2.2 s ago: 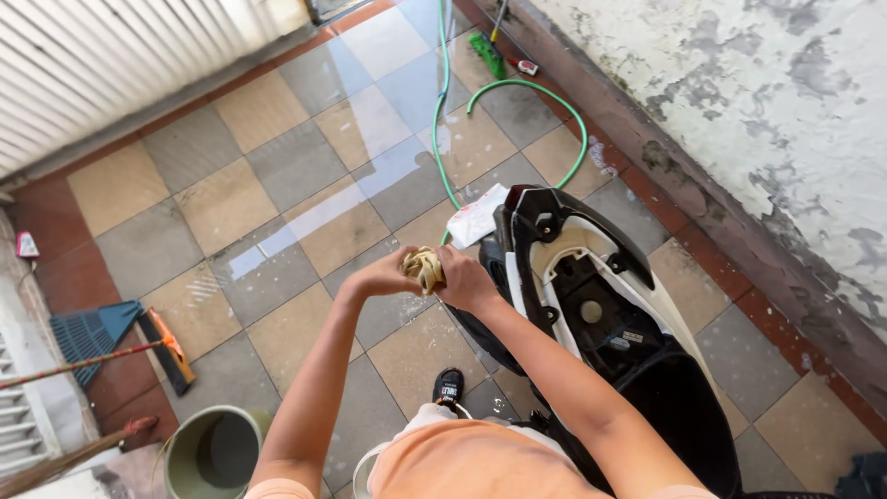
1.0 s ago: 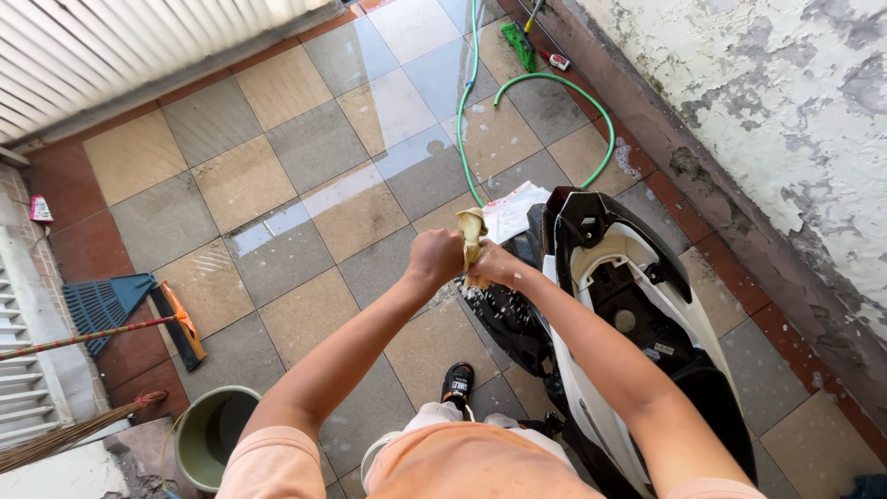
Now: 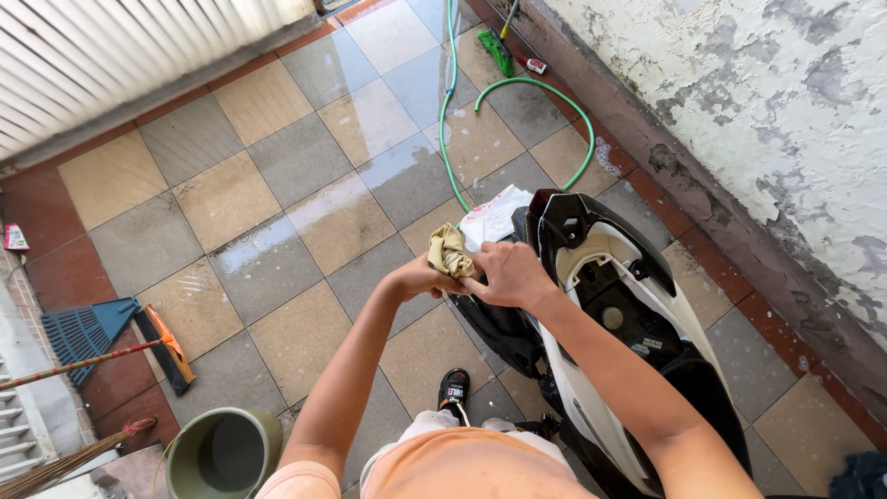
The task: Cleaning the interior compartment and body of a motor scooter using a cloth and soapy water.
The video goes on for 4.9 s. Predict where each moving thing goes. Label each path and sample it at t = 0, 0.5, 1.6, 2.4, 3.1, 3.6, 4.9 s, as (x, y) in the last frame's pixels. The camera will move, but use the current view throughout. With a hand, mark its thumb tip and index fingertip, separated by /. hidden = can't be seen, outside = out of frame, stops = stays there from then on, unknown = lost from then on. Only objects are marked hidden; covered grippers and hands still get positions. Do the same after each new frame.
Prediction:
yellow cleaning cloth: (449, 252) (465, 295) (469, 281) (649, 432) (654, 443) (613, 436) (605, 440)
left hand: (463, 292)/(462, 272) (468, 321)/(464, 315) (459, 266)/(453, 267) (615, 388)/(647, 378) (624, 393)/(636, 377) stops
right hand: (463, 285)/(476, 269) (456, 296)/(434, 288) (462, 296)/(459, 293) (651, 421)/(640, 425) (633, 455)/(648, 450) (613, 442)/(621, 440) (605, 448)/(612, 450)

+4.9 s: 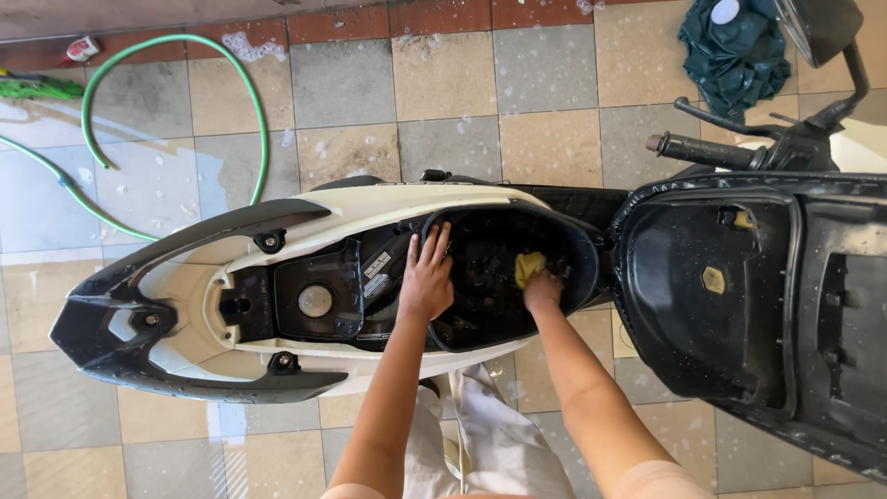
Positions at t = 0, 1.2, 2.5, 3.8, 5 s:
yellow cleaning cloth: (529, 269) (131, 456) (186, 497) (194, 481) (143, 490)
left hand: (449, 283)/(446, 262) (162, 456)/(140, 409) outside/(176, 498) (198, 471)/(198, 467) outside
right hand: (534, 276)/(542, 267) (141, 475)/(144, 460) (155, 458)/(167, 460) outside (93, 465)/(118, 477)

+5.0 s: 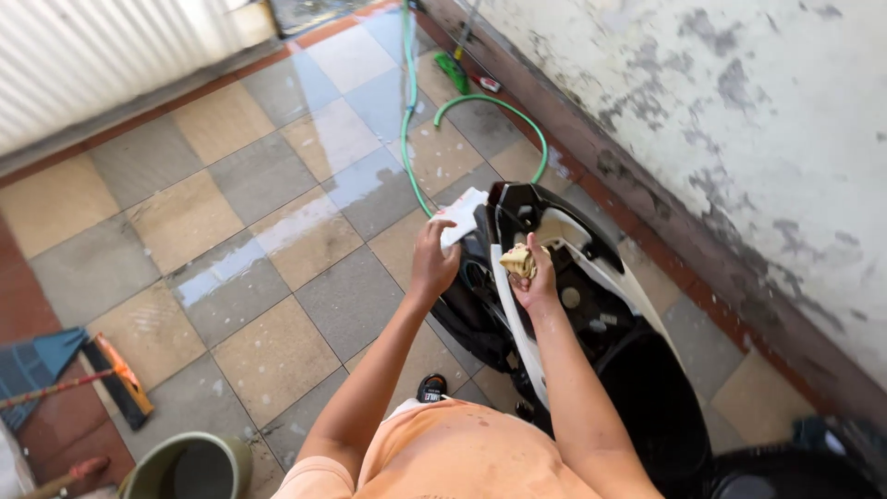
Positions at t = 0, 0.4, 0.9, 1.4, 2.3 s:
yellow cleaning cloth: (518, 262) (548, 293) (618, 401) (611, 409) (607, 399)
left hand: (456, 247)/(451, 221) (520, 275)/(529, 272) (573, 352)/(590, 345) (586, 358)/(600, 340) (591, 358)/(608, 340)
right hand: (537, 235)/(519, 247) (557, 279)/(556, 286) (629, 405)/(640, 406) (591, 413)/(593, 407) (602, 394)/(610, 400)

